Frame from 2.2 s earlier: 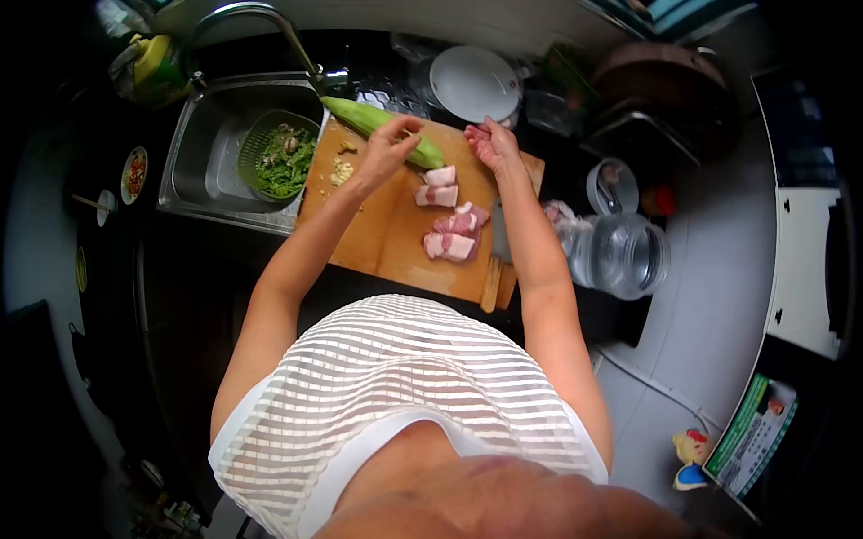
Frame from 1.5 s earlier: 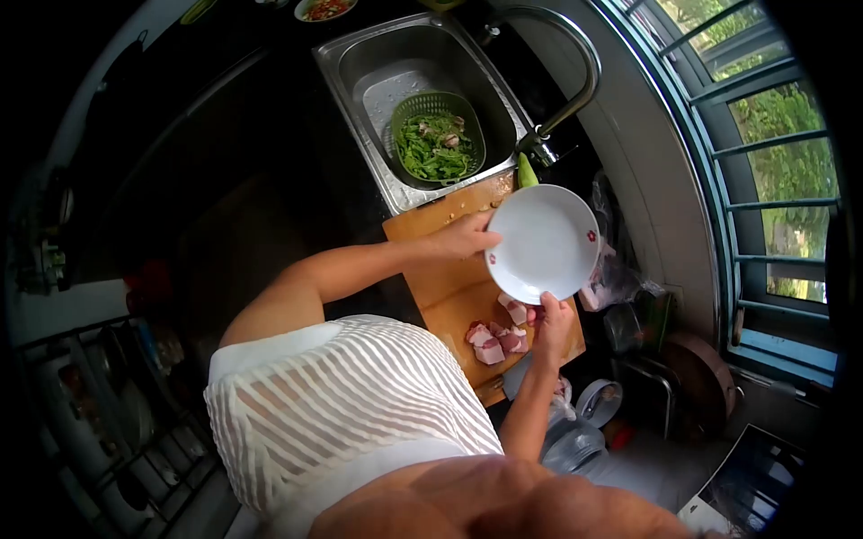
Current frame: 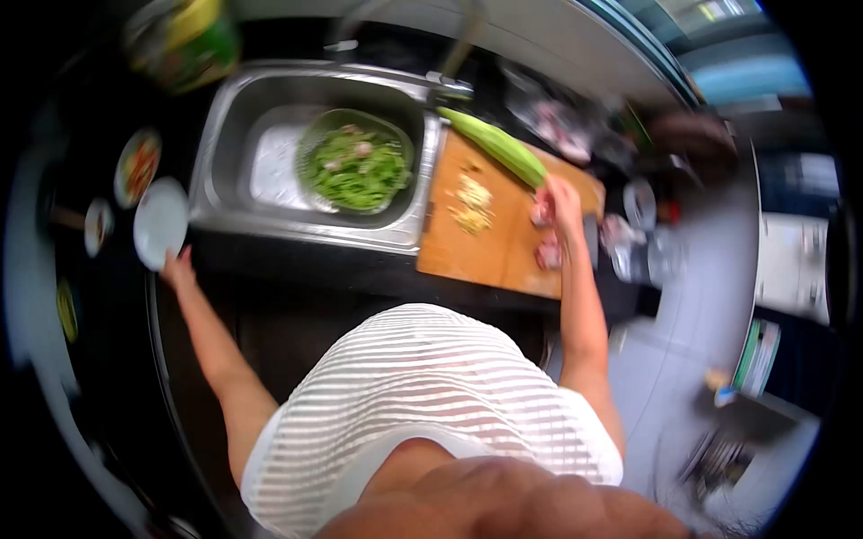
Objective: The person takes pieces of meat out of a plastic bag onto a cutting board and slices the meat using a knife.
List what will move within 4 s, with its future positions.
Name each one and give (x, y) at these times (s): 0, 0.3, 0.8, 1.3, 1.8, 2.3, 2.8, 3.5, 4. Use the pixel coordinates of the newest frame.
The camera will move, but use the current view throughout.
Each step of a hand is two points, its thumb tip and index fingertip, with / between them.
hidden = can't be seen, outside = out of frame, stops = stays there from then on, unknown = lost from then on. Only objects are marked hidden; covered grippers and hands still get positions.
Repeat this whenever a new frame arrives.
clear plastic bag of meat: (550, 119) (550, 119) (587, 131) (600, 159) (573, 155) (564, 140) (557, 126) (572, 125) (576, 129)
left hand: (167, 247)/(166, 245) (179, 266)/(179, 268) (525, 131)/(535, 118) (548, 131)/(553, 121) (537, 159)/(525, 127) (535, 118)/(532, 109) (526, 112)/(539, 72) (555, 112)/(541, 80) (570, 104)/(565, 105)
right hand: (549, 179)/(540, 184) (603, 141)/(602, 139) (625, 131)/(622, 126) (659, 164)/(664, 148) (593, 172)/(594, 163) (593, 154)/(599, 146) (585, 144)/(600, 122) (611, 148)/(627, 116) (604, 154)/(619, 122)

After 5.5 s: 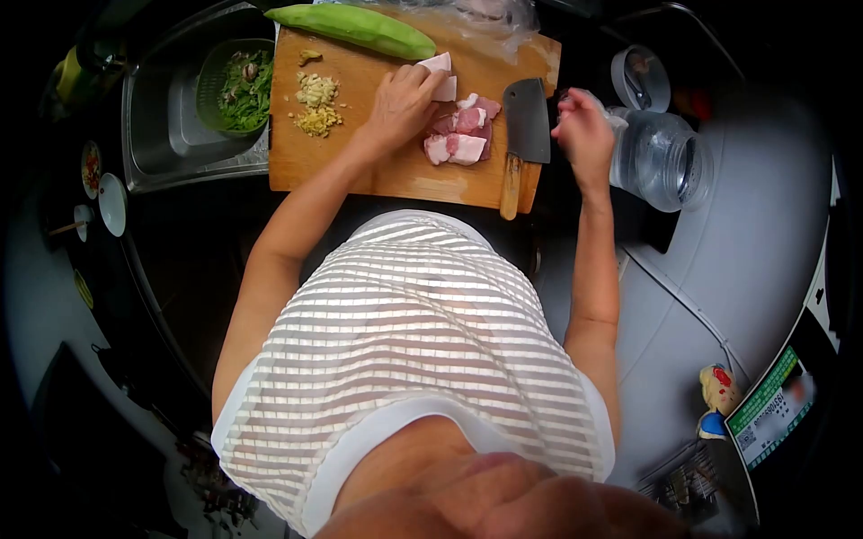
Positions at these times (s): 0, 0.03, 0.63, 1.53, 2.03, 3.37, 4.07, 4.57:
clear plastic bag of meat: (479, 19) (479, 19) (479, 19) (469, 27) outside outside stops
cleaver with wooden handle: (523, 136) (523, 136) (523, 136) (523, 136) (523, 136) (523, 136) (501, 148) (482, 128)
fatty pork chunk: (436, 63) (437, 63) (443, 65) (412, 91) (407, 97) (407, 97) (389, 103) (421, 141)
striped pork belly strip: (444, 89) (444, 89) (458, 90) (422, 117) (390, 135) stops
lean red pork piece: (467, 117) (467, 117) (467, 117) (467, 117) (467, 117) (467, 117) (467, 117) (488, 110)
left hand: (436, 104)/(444, 80) (436, 102)/(444, 79) (444, 94)/(460, 62) (426, 127)/(428, 80) (444, 159)/(450, 128) unknown
right hand: (564, 113)/(568, 91) (559, 125)/(562, 104) outside (523, 50)/(533, 28) (563, 6)/(549, 2) unknown

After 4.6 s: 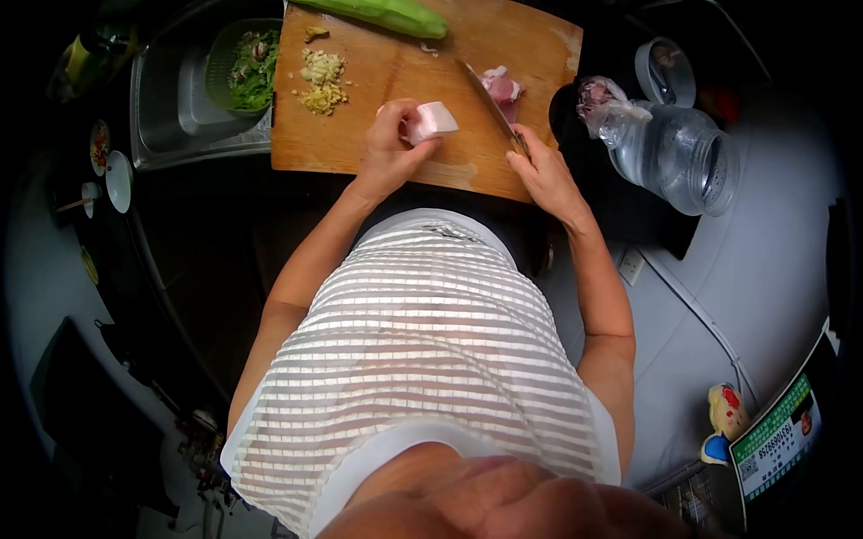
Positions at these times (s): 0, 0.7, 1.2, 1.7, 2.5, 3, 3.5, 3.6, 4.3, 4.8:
cleaver with wooden handle: (495, 110) (471, 147) (473, 142) (467, 135) (441, 102) (473, 132) (479, 138) (490, 144) (509, 126) (541, 177)
fatty pork chunk: (429, 121) (457, 116) (459, 117) (459, 117) (461, 118) (464, 123) (459, 122) (461, 118) (445, 114) (450, 118)
lean red pork piece: (502, 92) (518, 79) stops
left hand: (436, 139)/(419, 114) (452, 134)/(457, 118) (452, 136)/(463, 114) (451, 137)/(463, 116) (452, 135)/(462, 112) (458, 135)/(466, 117) (456, 133)/(460, 121) (455, 133)/(459, 120) (428, 107)/(453, 101) (491, 169)/(499, 137)
right hand: (510, 153)/(511, 129) (489, 201)/(495, 176) (490, 197)/(501, 173) (485, 185)/(498, 167) (460, 159)/(473, 139) (483, 174)/(495, 161) (491, 183)/(503, 167) (501, 194)/(512, 177) (540, 164)/(506, 198) (536, 214)/(525, 209)

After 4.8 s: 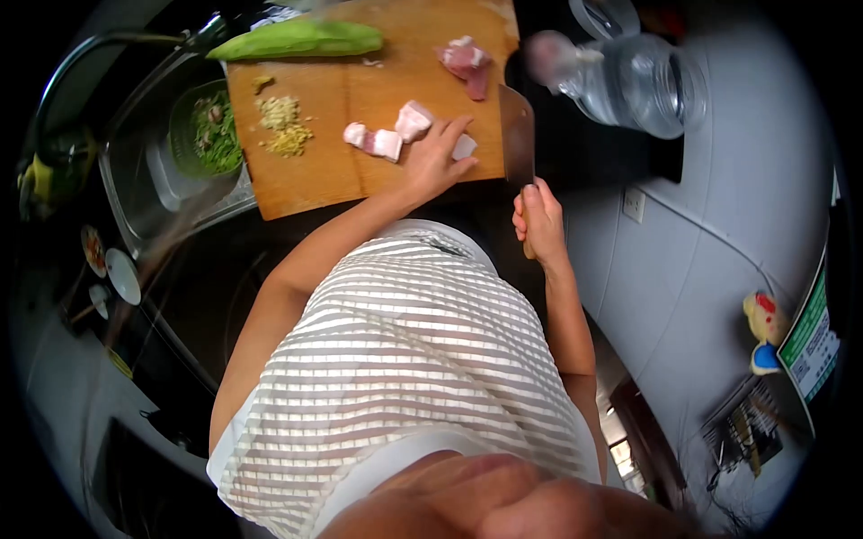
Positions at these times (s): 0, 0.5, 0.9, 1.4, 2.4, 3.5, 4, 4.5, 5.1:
cleaver with wooden handle: (519, 148) (476, 160) (476, 159) (477, 163) (475, 176) (462, 160) (424, 125) (412, 156) (376, 129)
fatty pork chunk: (413, 120) (413, 120) (413, 120) (413, 120) (413, 120) (413, 120) (427, 106) (420, 92) (420, 92)
left hand: (470, 157)/(467, 124) (454, 169)/(471, 150) (453, 168)/(466, 154) (450, 165)/(462, 153) (454, 158)/(455, 151) (380, 154)/(381, 131) (391, 157)/(377, 138) (390, 154)/(391, 139) (388, 153)/(390, 138)
right hand: (526, 186)/(514, 185) (496, 197)/(501, 185) (496, 195)/(499, 183) (494, 199)/(498, 188) (491, 213)/(492, 205) (480, 197)/(469, 199) (444, 164)/(448, 159) (447, 194)/(452, 180) (409, 161)/(420, 156)

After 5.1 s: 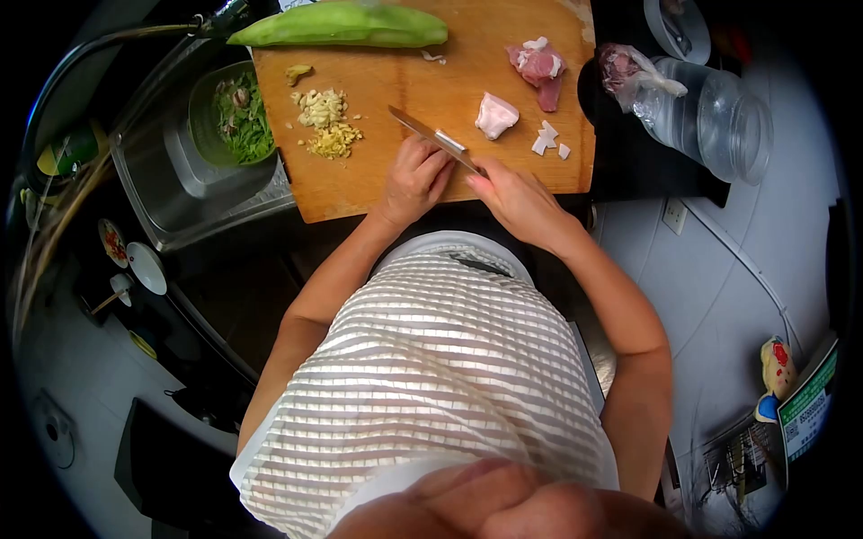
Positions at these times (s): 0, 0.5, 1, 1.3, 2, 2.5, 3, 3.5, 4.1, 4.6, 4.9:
cleaver with wooden handle: (437, 140) (437, 143) (504, 168) (475, 172) (538, 186) (561, 165) (504, 144) (533, 191) (579, 204) (568, 189) (545, 192)
striped pork belly strip: (442, 143) (444, 146) (436, 151) (439, 152) (385, 146) stops
left hand: (446, 163)/(450, 149) (448, 164)/(449, 153) (433, 159)/(427, 139) (441, 172)/(438, 153) (446, 145)/(458, 135) (507, 162)/(506, 152) (504, 170)/(515, 156) (502, 170)/(507, 161) (507, 165)/(510, 159) (551, 164)/(561, 126) (551, 164)/(565, 134)
right hand: (475, 182)/(483, 173) (472, 189)/(481, 177) (527, 219)/(522, 212) (502, 211)/(506, 200) (552, 239)/(547, 230) (569, 216)/(568, 206) (532, 198)/(539, 193) (547, 225)/(548, 217) (581, 238)/(564, 252) (582, 220)/(554, 248) (565, 214)/(540, 247)

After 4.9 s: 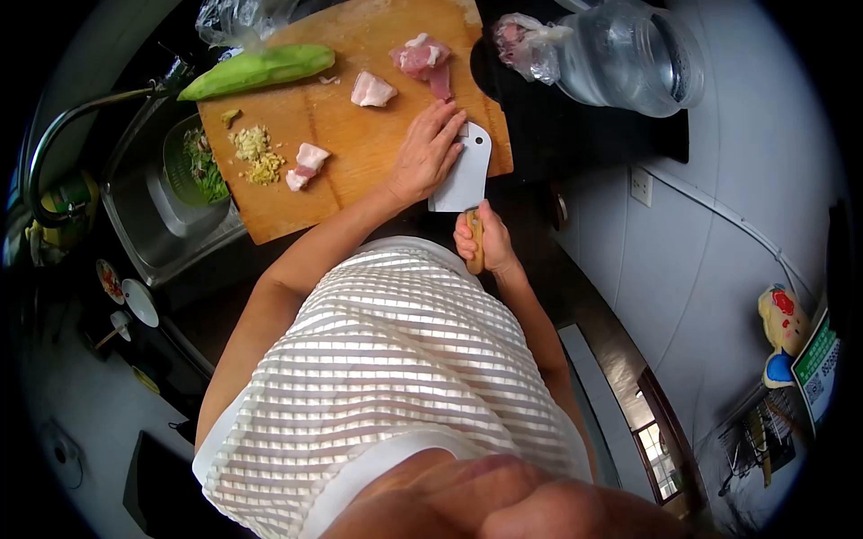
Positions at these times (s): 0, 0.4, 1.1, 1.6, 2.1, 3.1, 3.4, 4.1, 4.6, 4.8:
cleaver with wooden handle: (464, 178) (468, 142) (494, 121) (460, 138) (409, 143) (412, 124) (411, 138) (403, 124) (391, 129) (356, 118)
fatty pork chunk: (372, 90) (372, 90) (372, 90) (366, 98) (358, 135) (349, 127) (351, 125) (350, 132) (341, 128) (334, 121)
left hand: (459, 148)/(463, 115) (475, 99)/(477, 74) (385, 5)/outside (383, 103)/(369, 78) (384, 141)/(372, 124) (382, 136)/(376, 125) (383, 138)/(375, 123) (386, 138)/(378, 126) stops
right hand: (489, 196)/(470, 234) (490, 156)/(469, 197) (526, 144)/(510, 185) (486, 161)/(487, 184) (451, 184)/(454, 161) (449, 151)/(453, 134) (453, 174)/(458, 151) (435, 157)/(444, 135) (424, 159)/(433, 138) (395, 145)/(403, 124)

